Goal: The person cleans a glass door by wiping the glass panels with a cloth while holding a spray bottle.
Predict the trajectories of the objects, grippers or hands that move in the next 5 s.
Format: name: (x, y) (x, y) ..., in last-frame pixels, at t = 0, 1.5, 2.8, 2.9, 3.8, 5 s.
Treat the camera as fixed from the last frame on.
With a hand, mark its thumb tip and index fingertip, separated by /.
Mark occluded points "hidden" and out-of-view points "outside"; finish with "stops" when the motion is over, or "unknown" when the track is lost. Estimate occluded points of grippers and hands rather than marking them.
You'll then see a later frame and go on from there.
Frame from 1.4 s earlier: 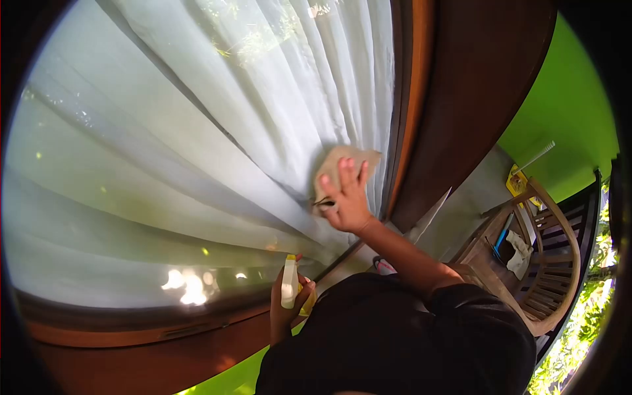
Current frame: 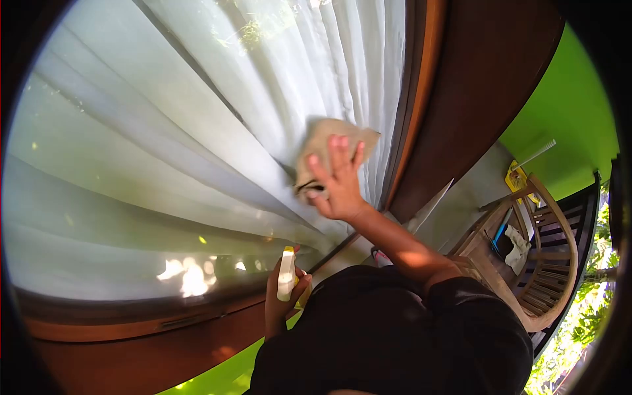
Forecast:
beige cleaning cloth: (332, 154) (314, 160) (279, 139) (346, 130) (374, 57) (332, 97)
yellow and white spray bottle: (291, 279) (271, 302) (276, 313) (279, 310) (319, 271) (334, 270)
left hand: (310, 277)/(295, 248) (291, 299)/(274, 272) (298, 310)/(279, 283) (301, 307)/(282, 280) (341, 268)/(324, 242) (356, 265)/(335, 236)
right hand: (304, 192)/(304, 156) (294, 191)/(297, 145) (259, 188)/(239, 144) (318, 163)/(322, 118) (342, 90)/(346, 37) (320, 153)/(295, 120)

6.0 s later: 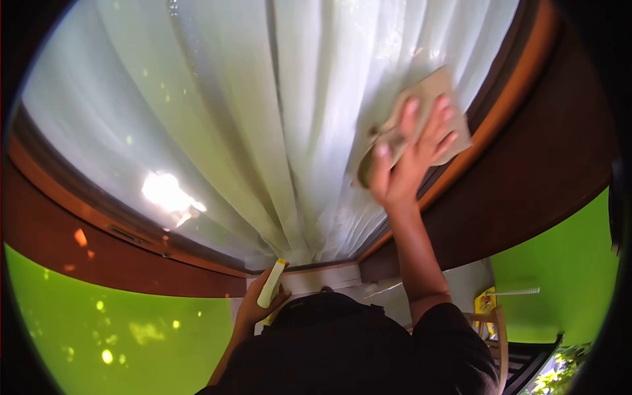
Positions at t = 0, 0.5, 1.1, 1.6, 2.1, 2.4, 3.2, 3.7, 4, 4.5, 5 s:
beige cleaning cloth: (417, 126) (284, 141) (165, 106) (286, 131) (228, 177) (176, 122) (125, 126) (213, 194) (145, 127) (193, 184) (103, 156)
yellow and white spray bottle: (270, 288) (241, 288) (210, 286) (195, 285) (186, 288) (180, 292) (177, 300) (170, 303) (170, 305) (163, 303) (165, 302)
left hand: (290, 295)/(286, 265) (259, 294)/(253, 265) (224, 294)/(221, 264) (209, 293)/(207, 265) (199, 295)/(197, 269) (192, 298)/(190, 273) (189, 308)/(185, 282) (182, 310)/(176, 283) (182, 310)/(177, 285) stops
right hand: (380, 141)/(408, 96) (251, 186)/(254, 138) (153, 143)/(159, 77) (264, 113)/(344, 68) (214, 193)/(227, 150) (139, 110)/(197, 35) (106, 121)/(114, 58) (201, 203)/(204, 170) (114, 114)/(147, 48) (187, 203)/(170, 175) (111, 189)/(81, 168)

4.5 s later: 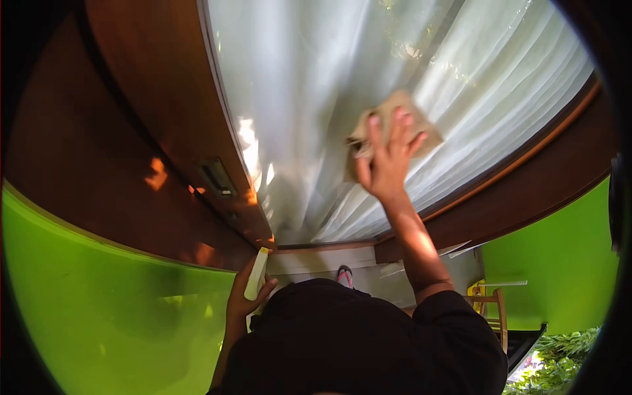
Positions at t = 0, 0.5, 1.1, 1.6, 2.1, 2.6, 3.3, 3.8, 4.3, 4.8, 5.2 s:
beige cleaning cloth: (393, 133) (311, 53) (379, 42) (349, 126) (296, 104) (430, 86) (383, 114) (284, 58) (280, 200) (369, 66) (294, 138)
right hand: (356, 152)/(367, 115) (267, 105)/(256, 46) (334, 1)/outside (329, 156)/(317, 129) (273, 137)/(253, 107) (402, 79)/(439, 41) (354, 139)/(355, 104) (252, 94)/(233, 53) (290, 213)/(265, 209) (344, 69)/(320, 25) (292, 157)/(266, 141)

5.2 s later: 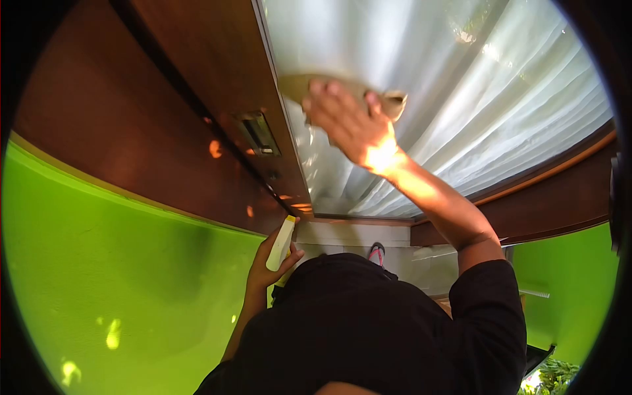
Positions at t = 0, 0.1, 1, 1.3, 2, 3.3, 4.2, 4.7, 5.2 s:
beige cleaning cloth: (341, 97) (340, 143) (369, 202) (395, 194) (446, 224) (340, 254) (451, 121) (370, 69) (457, 125)
yellow and white spray bottle: (280, 249) (280, 250) (303, 242) (366, 233) (426, 245) (462, 254) (482, 252) (478, 228) (469, 208)
left hand: (303, 254)/(296, 220) (302, 255)/(297, 220) (317, 248)/(315, 205) (379, 244)/(378, 192) (436, 244)/(434, 217) (344, 256)/(328, 236) (472, 121)/(469, 91) (378, 57)/(314, 69) (478, 140)/(456, 102)
right hand: (337, 118)/(311, 97) (343, 161)/(314, 149) (382, 193)/(363, 174) (407, 187)/(385, 180) (474, 217)/(484, 198) (449, 271)/(461, 235) (473, 255)/(481, 225) (470, 231)/(473, 201) (460, 213)/(460, 180)

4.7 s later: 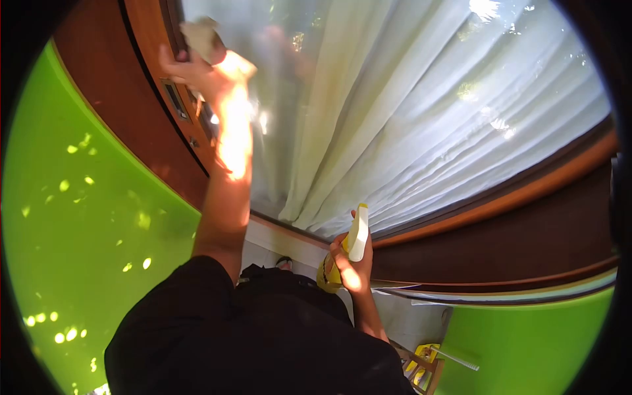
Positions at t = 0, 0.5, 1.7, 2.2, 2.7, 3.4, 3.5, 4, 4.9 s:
beige cleaning cloth: (213, 51) (302, 105) (248, 50) (228, 123) (241, 107) (239, 118) (228, 124) (267, 179) (270, 188)
yellow and white spray bottle: (349, 247) (343, 221) (358, 222) (350, 216) (348, 239) (348, 248) (347, 250) (344, 252) (348, 248)
left hand: (215, 42)/(171, 52) (334, 127)/(305, 83) (286, 11)/outside (223, 112)/(210, 111) (273, 100)/(232, 83) (264, 108)/(231, 96) (249, 118)/(220, 103) (248, 169)/(256, 164) (257, 181)/(265, 178)
right hand: (334, 245)/(353, 215) (327, 222)/(342, 188) (343, 241)/(339, 190) (340, 232)/(326, 196) (351, 253)/(325, 229) (350, 262)/(321, 240) (351, 266)/(320, 243) (348, 264)/(321, 246) (350, 259)/(325, 240)

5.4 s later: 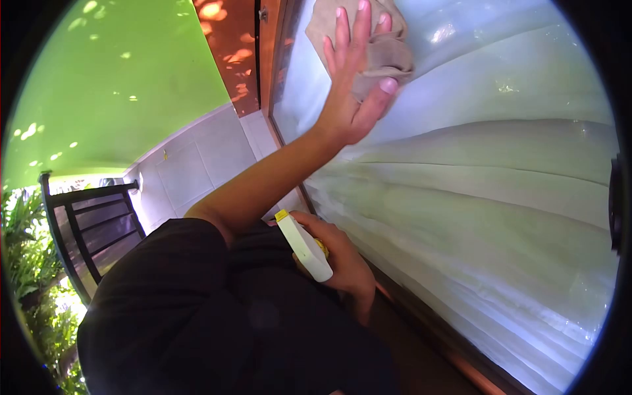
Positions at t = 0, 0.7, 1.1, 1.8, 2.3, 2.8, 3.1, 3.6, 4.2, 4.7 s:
beige cleaning cloth: (360, 41) (320, 138) (315, 49) (321, 164) (303, 61) (324, 138) (362, 114) (316, 100) (440, 133) (314, 94)
yellow and white spray bottle: (306, 247) (307, 248) (310, 252) (321, 248) (307, 250) (307, 249) (308, 254) (336, 279) (336, 320) (321, 301)
left hand: (391, 73)/(376, 19) (308, 117)/(321, 123) (323, 50)/(307, 37) (315, 146)/(329, 154) (297, 49)/(301, 45) (316, 126)/(310, 118) (377, 116)/(354, 81) (316, 94)/(302, 79) (464, 153)/(453, 78) (315, 96)/(304, 75)
right hand: (297, 257)/(290, 213) (298, 259)/(290, 217) (302, 264)/(295, 220) (312, 265)/(310, 219) (299, 260)/(295, 219) (300, 261)/(293, 220) (301, 274)/(286, 224) (315, 282)/(327, 235) (314, 307)/(317, 275) (299, 292)/(305, 257)

